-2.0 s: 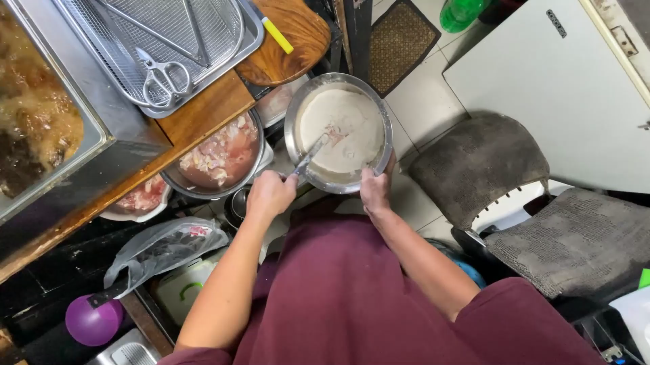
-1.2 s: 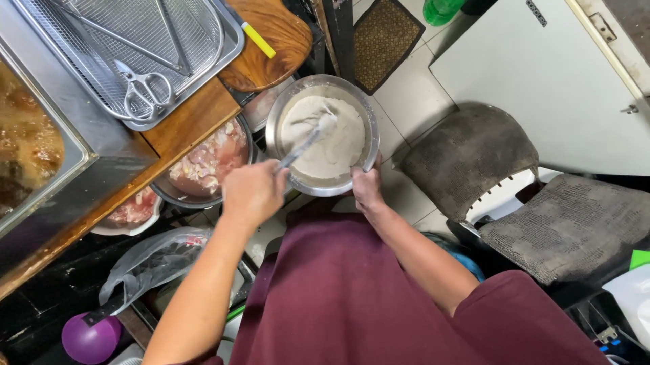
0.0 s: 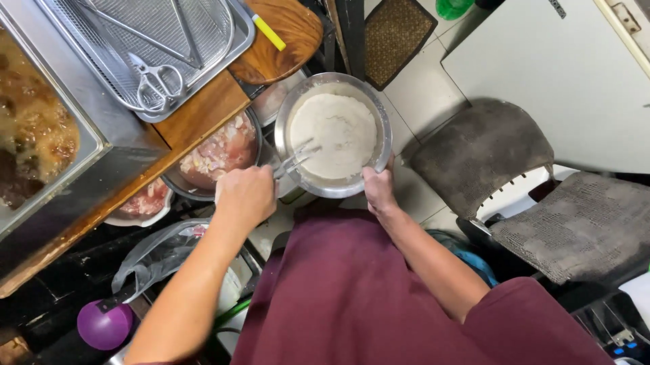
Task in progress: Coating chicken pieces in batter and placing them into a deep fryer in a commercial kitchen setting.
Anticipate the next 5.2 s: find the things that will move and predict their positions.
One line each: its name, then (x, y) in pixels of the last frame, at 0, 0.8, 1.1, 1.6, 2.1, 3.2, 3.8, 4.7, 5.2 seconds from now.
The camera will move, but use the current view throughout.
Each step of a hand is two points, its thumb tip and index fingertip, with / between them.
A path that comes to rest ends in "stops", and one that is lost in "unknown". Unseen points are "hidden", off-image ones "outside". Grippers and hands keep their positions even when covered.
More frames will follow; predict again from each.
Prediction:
steel bowl of flour: (333, 135) (329, 143) (331, 134) (326, 138) (324, 146) (318, 160) (311, 153) (317, 150) (324, 149)
flour-dusted metal tongs: (292, 162) (293, 153) (304, 151) (285, 148) (284, 160) (297, 136) (273, 154) outside hidden
ragged chicken piece: (335, 134) (334, 138) (339, 131) (330, 131) (329, 144) (330, 140) (319, 139) (112, 139) hidden
left hand: (271, 183)/(263, 183) (266, 171)/(259, 162) (281, 177)/(273, 172) (267, 168)/(266, 177) (272, 178)/(259, 180) (285, 148)/(270, 145) (245, 176)/(234, 180) outside unknown
right hand: (363, 171)/(381, 144) (372, 172)/(380, 136) (372, 167)/(382, 132) (366, 164)/(375, 139) (364, 171)/(372, 148) (358, 176)/(358, 132) (358, 168)/(359, 137) (357, 168)/(356, 149) (360, 170)/(361, 149)

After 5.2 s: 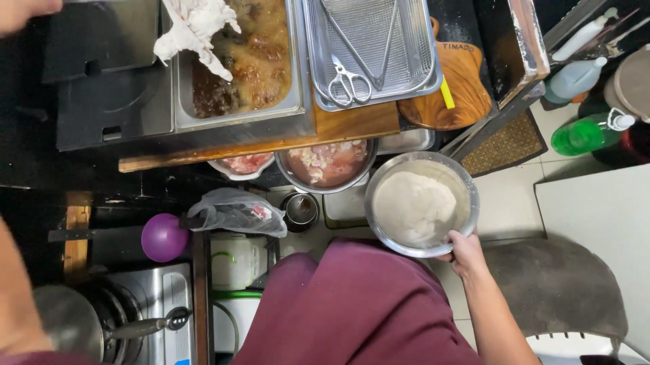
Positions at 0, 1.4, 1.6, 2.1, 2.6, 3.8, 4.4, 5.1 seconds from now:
steel bowl of flour: (421, 204) (413, 212) (404, 206) (411, 226) (430, 232) (411, 215) (411, 215) (402, 200)
flour-dusted metal tongs: hidden hidden (332, 156) (333, 163) (325, 161) (311, 168) (308, 166) (378, 208)
chicken piece: hidden hidden hidden hidden hidden (334, 155) (331, 153) (415, 190)
right hand: (447, 240)/(456, 222) (433, 250)/(444, 237) (420, 247)/(427, 241) (426, 267)/(431, 266) (446, 267)/(452, 266) (427, 253)/(432, 253) (427, 253)/(431, 253) (423, 236)/(440, 227)

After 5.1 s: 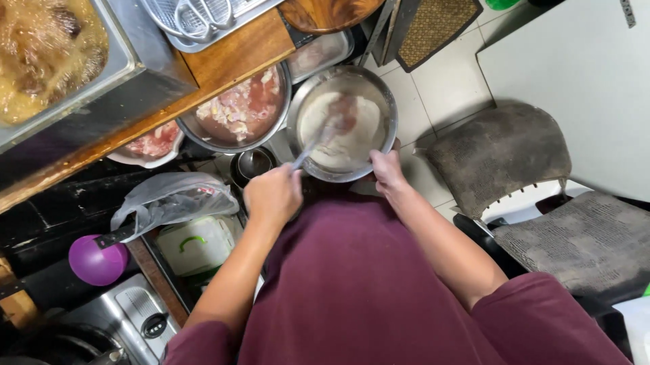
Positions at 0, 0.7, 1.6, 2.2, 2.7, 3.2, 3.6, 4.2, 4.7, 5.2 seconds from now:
steel bowl of flour: (342, 124) (371, 123) (391, 117) (353, 138) (368, 142) (371, 104) (370, 106) (363, 112) (364, 103) (362, 105)
flour-dusted metal tongs: (310, 148) (321, 140) (331, 134) (355, 146) (348, 149) (343, 119) (333, 123) (333, 111) (329, 119) (330, 117)
chicken piece: (342, 114) (386, 116) hidden hidden (378, 154) (386, 100) (374, 107) (373, 86) (367, 98) (372, 90)
left hand: (298, 176)/(290, 180) (306, 167)/(293, 166) (312, 158)/(302, 154) (337, 153)/(335, 151) (316, 158)/(318, 152) (321, 142)/(314, 129) (316, 145)/(306, 137) (322, 132)/(307, 135) (316, 142)/(303, 144) (320, 139)/(308, 140)
right hand: (373, 155)/(389, 139) (393, 155)/(399, 149) (404, 156)/(411, 152) (396, 161)/(405, 147) (402, 168)/(406, 160) (394, 147)/(400, 142) (388, 150)/(398, 146) (389, 150)/(402, 128) (385, 142)/(390, 139) (384, 146)/(387, 145)

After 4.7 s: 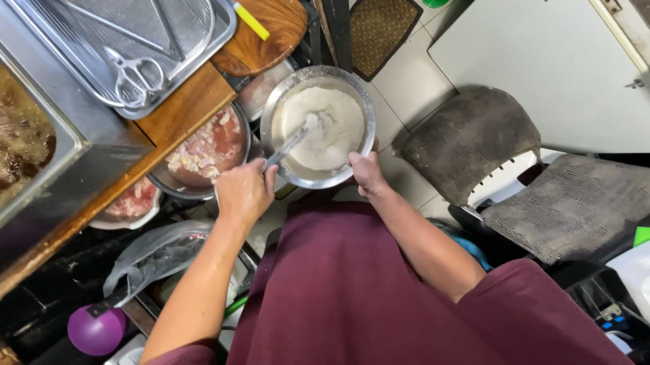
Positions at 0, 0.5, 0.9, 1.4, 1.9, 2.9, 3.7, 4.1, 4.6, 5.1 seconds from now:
steel bowl of flour: (318, 127) (319, 128) (331, 118) (333, 134) (327, 132) (333, 125) (329, 135) (331, 129) (345, 119) (338, 131)
flour-dusted metal tongs: (285, 149) (286, 147) (284, 157) (297, 148) (314, 148) (298, 149) (319, 149) (322, 148) (298, 138) (312, 138)
chicken piece: (316, 123) (319, 115) (328, 119) (341, 122) (325, 132) (337, 119) (333, 138) (340, 135) (340, 121) (339, 134)
left hand: (278, 173)/(267, 177) (281, 170)/(271, 173) (272, 183)/(261, 185) (286, 173)/(273, 174) (304, 168)/(296, 173) (285, 168)/(279, 167) (309, 168)/(308, 173) (312, 169)/(306, 172) (290, 151)/(282, 157) (297, 165)/(292, 167)
right hand: (344, 158)/(352, 153) (348, 161)/(354, 159) (354, 150)/(365, 147) (359, 167)/(372, 159) (358, 160)/(381, 135) (360, 161)/(384, 127) (360, 162)/(383, 132) (364, 161)/(387, 130) (368, 160)/(395, 126) (367, 164)/(388, 135)

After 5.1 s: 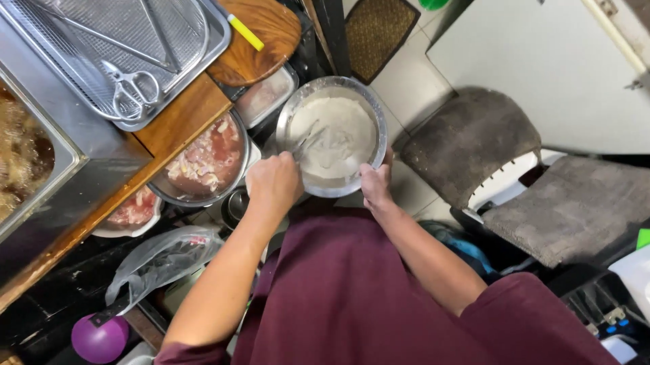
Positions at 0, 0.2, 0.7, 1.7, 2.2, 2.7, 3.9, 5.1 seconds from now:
steel bowl of flour: (332, 137) (328, 136) (332, 126) (314, 144) (317, 137) (315, 137) (316, 131) (332, 153)
flour-dusted metal tongs: (306, 144) (323, 157) (299, 153) (302, 170) (283, 149) (288, 158) (183, 173) outside
chicken piece: (333, 139) (340, 154) (343, 131) (322, 160) (319, 128) (321, 143) (234, 103) outside
left hand: (291, 171)/(287, 174) (310, 179)/(306, 180) (284, 172)/(277, 184) (275, 177)/(280, 172) (262, 177)/(257, 170) (263, 180)/(257, 176) (172, 218)/(159, 206) outside
right hand: (361, 169)/(383, 139) (357, 166)/(380, 136) (357, 162)/(383, 130) (355, 168)/(364, 128) (354, 169)/(365, 132) (349, 164)/(361, 129) (351, 150)/(353, 148) (367, 182)/(372, 154)

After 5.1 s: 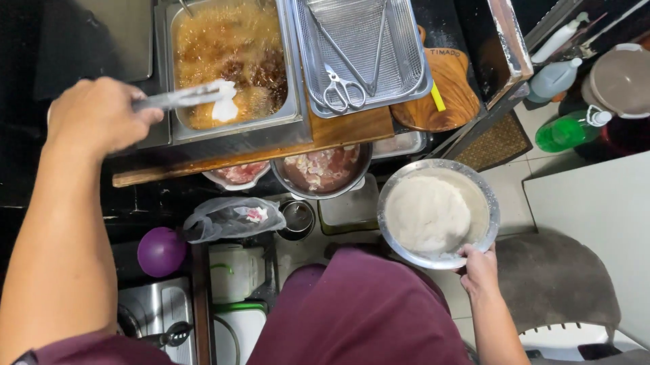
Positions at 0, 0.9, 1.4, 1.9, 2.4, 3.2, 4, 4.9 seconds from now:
steel bowl of flour: (439, 214) (408, 219) (415, 224) (425, 228) (443, 247) (394, 222) (397, 207) (442, 211)
flour-dusted metal tongs: (173, 99) (404, 204) (421, 215) (300, 181) (297, 163) (305, 183) (352, 197) (405, 205)
small chicken piece: hidden hidden hidden hidden hidden (331, 160) (383, 175) (438, 213)
left hand: (159, 114)/(147, 108) (384, 233)/(388, 243) (397, 237)/(398, 243) (294, 201)/(289, 209) (288, 175)/(283, 179) (290, 200)/(294, 207) (328, 216)/(333, 220) (387, 217)/(379, 223)
right hand: (461, 255)/(475, 234) (423, 260)/(428, 257) (428, 264)/(434, 261) (438, 271)/(444, 267) (449, 290)/(459, 288) (417, 255)/(420, 256) (414, 241)/(418, 241) (444, 248)/(452, 248)

